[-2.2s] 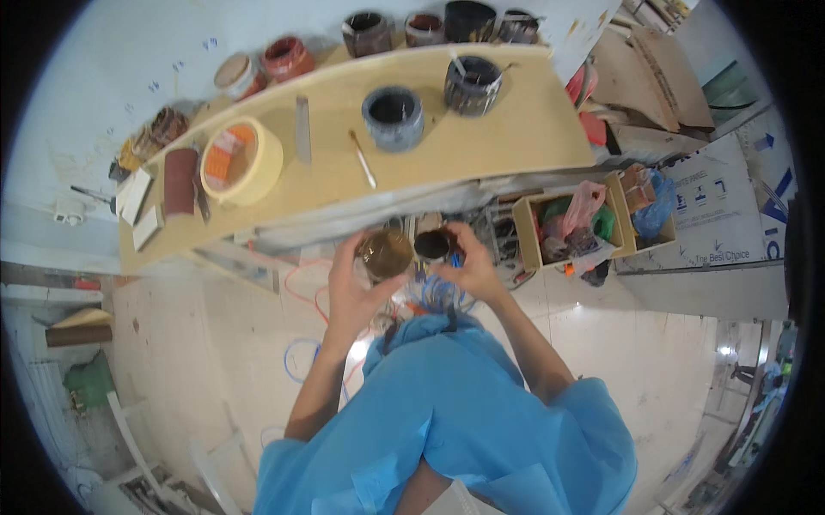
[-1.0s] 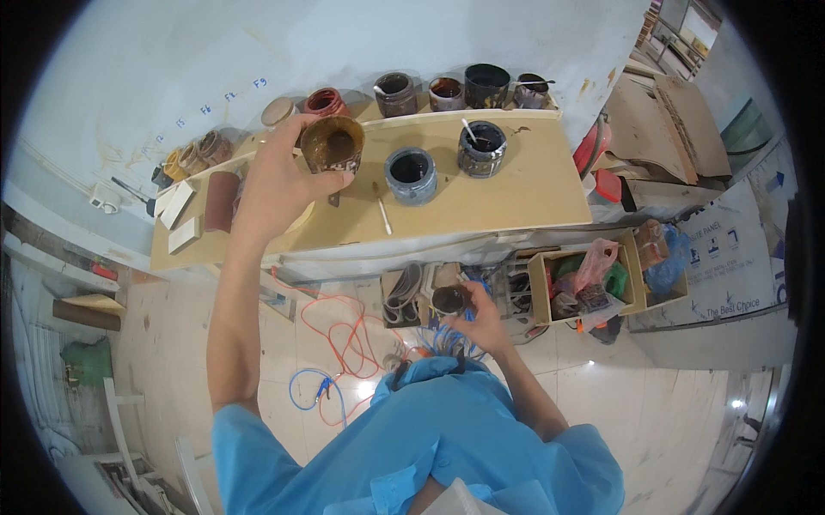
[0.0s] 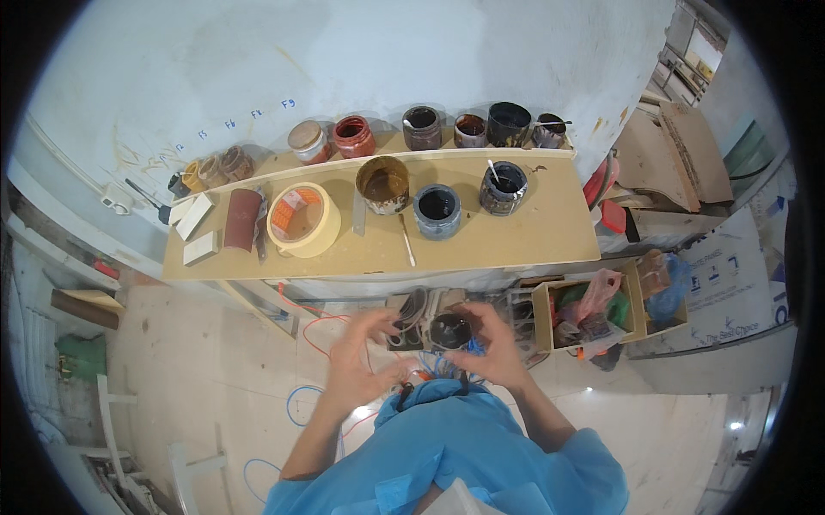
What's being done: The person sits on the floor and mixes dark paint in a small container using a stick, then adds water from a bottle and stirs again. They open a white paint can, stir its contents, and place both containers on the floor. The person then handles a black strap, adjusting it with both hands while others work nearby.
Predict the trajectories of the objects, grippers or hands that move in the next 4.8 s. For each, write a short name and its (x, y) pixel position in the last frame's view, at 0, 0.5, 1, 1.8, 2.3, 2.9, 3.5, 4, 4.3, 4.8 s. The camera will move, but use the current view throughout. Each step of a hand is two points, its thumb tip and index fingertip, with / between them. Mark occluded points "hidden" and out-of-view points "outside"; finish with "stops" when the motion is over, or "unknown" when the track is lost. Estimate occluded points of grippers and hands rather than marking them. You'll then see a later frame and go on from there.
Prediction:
small clear cup of dark paint: (450, 332) (411, 359) (407, 366) (418, 359) (431, 342) (432, 319) (458, 332) (454, 371) (503, 426) (601, 473)
dark paint jar with white swab: (421, 129) (421, 129) (425, 126) (464, 143) (529, 186) (581, 189) (534, 170) (520, 169) (520, 169) hidden
left hand: (412, 367)/(386, 311) (426, 384)/(404, 333) (425, 388)/(401, 344) (432, 382)/(414, 340) (442, 367)/(423, 320) (446, 343)/(418, 298) (476, 351)/(450, 310) (475, 392)/(449, 348) (504, 448)/(505, 409) (594, 485)/(611, 461)
right hand: (447, 356)/(457, 309) (447, 354)/(427, 300) (434, 137)/(424, 105) (487, 162)/(465, 118) (546, 197)/(530, 150) (583, 203)/(588, 164) (534, 182)/(537, 142) (605, 288)/(615, 267) (537, 445)/(543, 442) (561, 481)/(558, 481)

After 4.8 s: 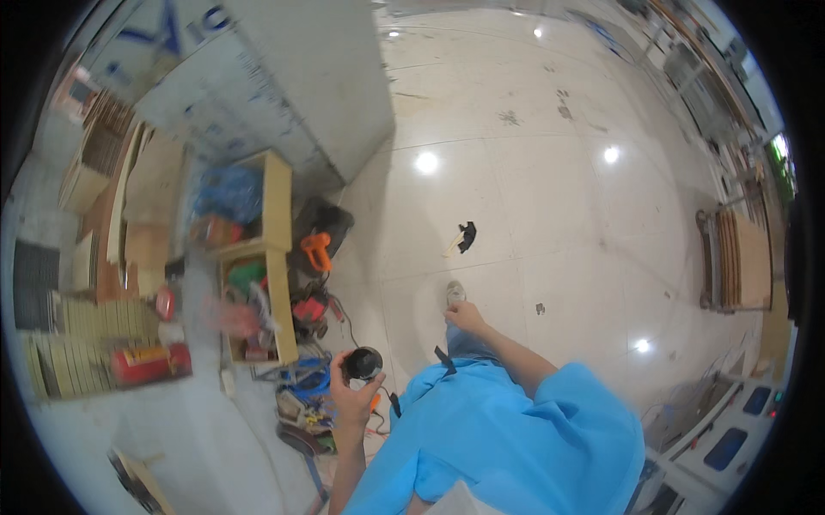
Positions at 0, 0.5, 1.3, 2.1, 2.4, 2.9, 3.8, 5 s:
small clear cup of dark paint: (362, 364) (446, 149) (445, 3) outside (362, 0) (359, 41) (339, 38) (348, 51)
clear water bottle with blue cap: hidden hidden hidden hidden (319, 8) (322, 33) (338, 14) (348, 36)
left hand: (382, 370)/(350, 346) (459, 167)/(444, 136) (453, 6)/(442, 1) outside outside/(355, 2) (365, 38)/(353, 43) (346, 38)/(335, 40) (353, 48)/(343, 52)
right hand: (446, 313)/(449, 312) (564, 48)/(558, 40) outside outside (381, 18)/(381, 20) (324, 56)/(318, 55) (344, 22)/(333, 20) outside

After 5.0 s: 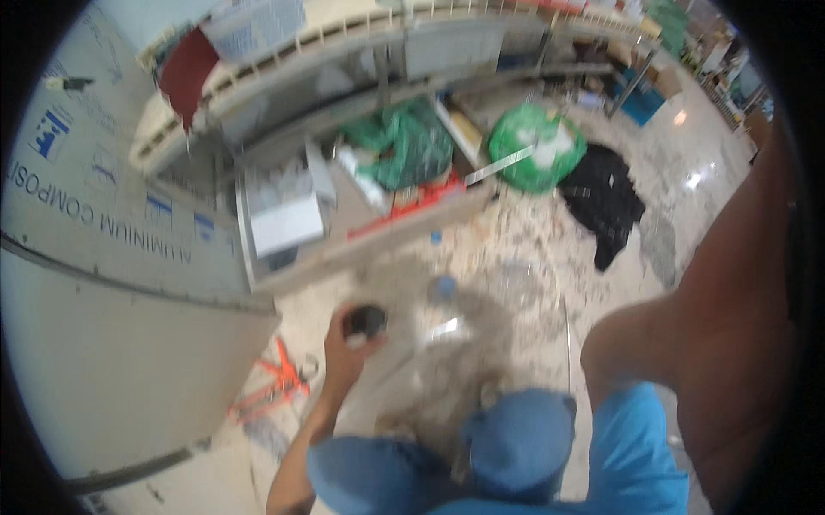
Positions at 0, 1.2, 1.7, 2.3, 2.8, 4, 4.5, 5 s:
small clear cup of dark paint: (365, 323) (377, 307) (374, 310) (390, 310) (396, 313) stops
clear water bottle with blue cap: (446, 294) (446, 294) (438, 286) (449, 322) (459, 332) stops
left hand: (384, 335)/(357, 304) (392, 325)/(370, 295) (389, 328)/(365, 294) (400, 324)/(379, 294) (404, 328)/(384, 297) (408, 334)/(389, 300) stops

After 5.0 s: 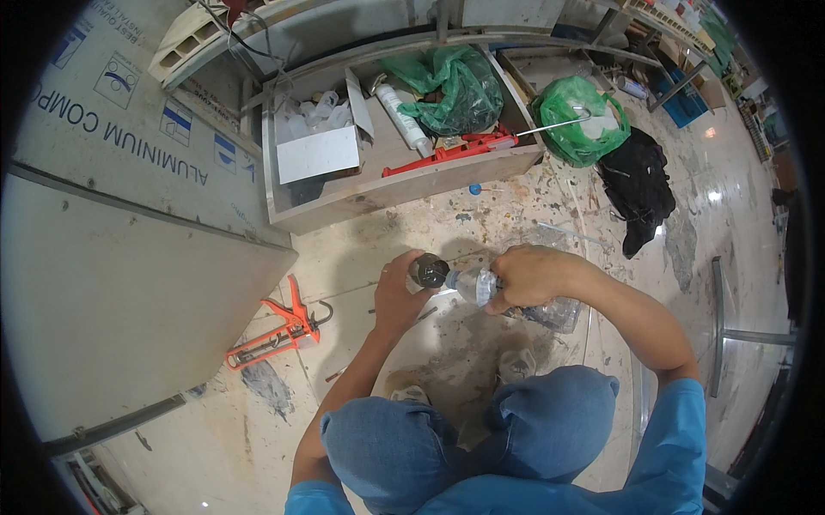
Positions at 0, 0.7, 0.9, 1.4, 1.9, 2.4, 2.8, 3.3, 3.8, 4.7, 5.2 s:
small clear cup of dark paint: (427, 272) (397, 248) (361, 247) (369, 278) (393, 291) (390, 288) (377, 295) (390, 290) (398, 278) (414, 255) (437, 252)
clear water bottle with blue cap: (503, 292) (470, 247) (424, 145) (381, 143) stops
thin metal stirring strip: (569, 234) (569, 234) (569, 234) (569, 234) (567, 233) (639, 197) (685, 141) (739, 236) hidden (750, 191) (506, 231)
left hand: (435, 290)/(420, 252) (411, 265)/(386, 233) (383, 263)/(352, 230) (387, 297)/(360, 260) (409, 309)/(383, 274) (406, 305)/(379, 273) (401, 311)/(373, 278) (410, 305)/(382, 273) (422, 291)/(394, 254) (428, 277)/(401, 235) (451, 273)/(425, 230)
right hand: (494, 309)/(507, 291) (467, 273)/(463, 237) (413, 175)/(416, 133) (400, 155)/(407, 131) (567, 239)/(567, 232) (606, 187)/(628, 141) (746, 237)/(767, 213) (778, 318)/(787, 303) unknown

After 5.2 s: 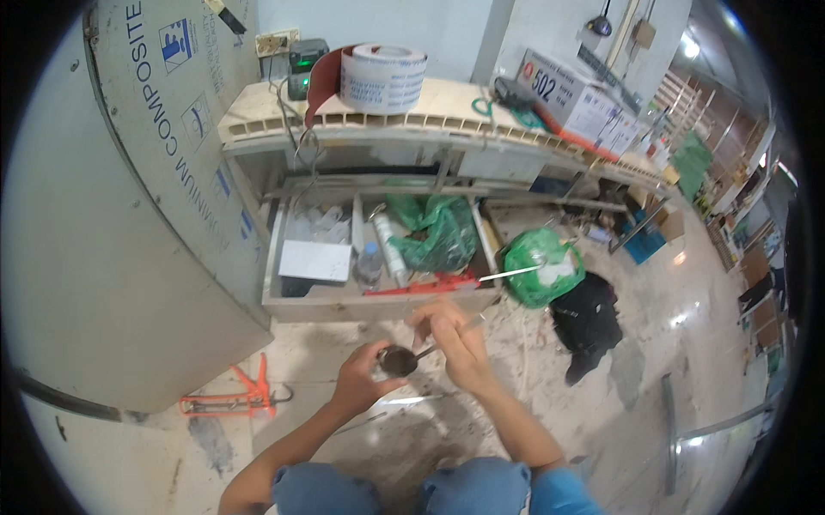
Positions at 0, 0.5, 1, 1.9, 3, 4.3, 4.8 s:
small clear cup of dark paint: (396, 362) (381, 363) (389, 372) (402, 373) (408, 374) stops
thin metal stirring strip: (445, 340) (452, 364) (444, 378) (463, 371) (469, 380) stops
left hand: (404, 381)/(390, 343) (388, 383)/(375, 346) (397, 392)/(388, 355) (406, 393)/(397, 354) (412, 394)/(405, 358) stops
right hand: (430, 322)/(414, 316) (421, 367)/(418, 363) (419, 375)/(414, 373) (429, 370)/(430, 370) (436, 375)/(435, 376) (431, 381)/(429, 384) (432, 380)/(429, 383)

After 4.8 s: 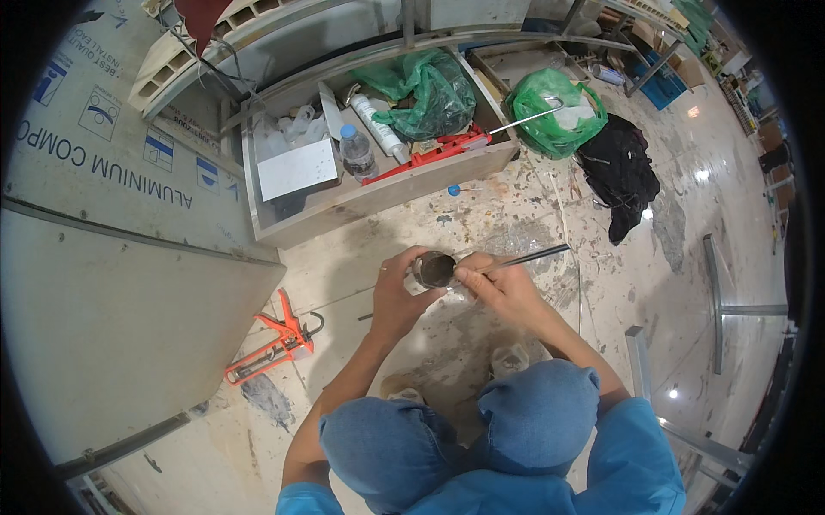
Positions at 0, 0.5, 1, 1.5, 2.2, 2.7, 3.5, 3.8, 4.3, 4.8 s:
small clear cup of dark paint: (433, 270) (433, 271) (432, 272) (433, 269) (427, 263) (425, 264) (422, 265) (426, 267) (421, 262) (403, 260)
thin metal stirring strip: (507, 263) (499, 272) (503, 273) (520, 271) (504, 292) (503, 291) (505, 279) (495, 288) (499, 276) (477, 226)
left hand: (443, 292)/(425, 250) (441, 294)/(425, 253) (442, 296)/(427, 255) (441, 289)/(421, 248) (439, 285)/(415, 244) (438, 287)/(413, 246) (434, 287)/(412, 245) (435, 287)/(412, 247) (432, 283)/(408, 244) (421, 278)/(393, 246)
right hand: (460, 270)/(458, 273) (459, 272)/(460, 270) (459, 276)/(455, 275) (471, 269)/(466, 265) (461, 278)/(455, 271) (456, 284)/(449, 278) (460, 284)/(453, 279) (460, 286)/(453, 279) (463, 272)/(456, 269) (442, 265)/(434, 253)

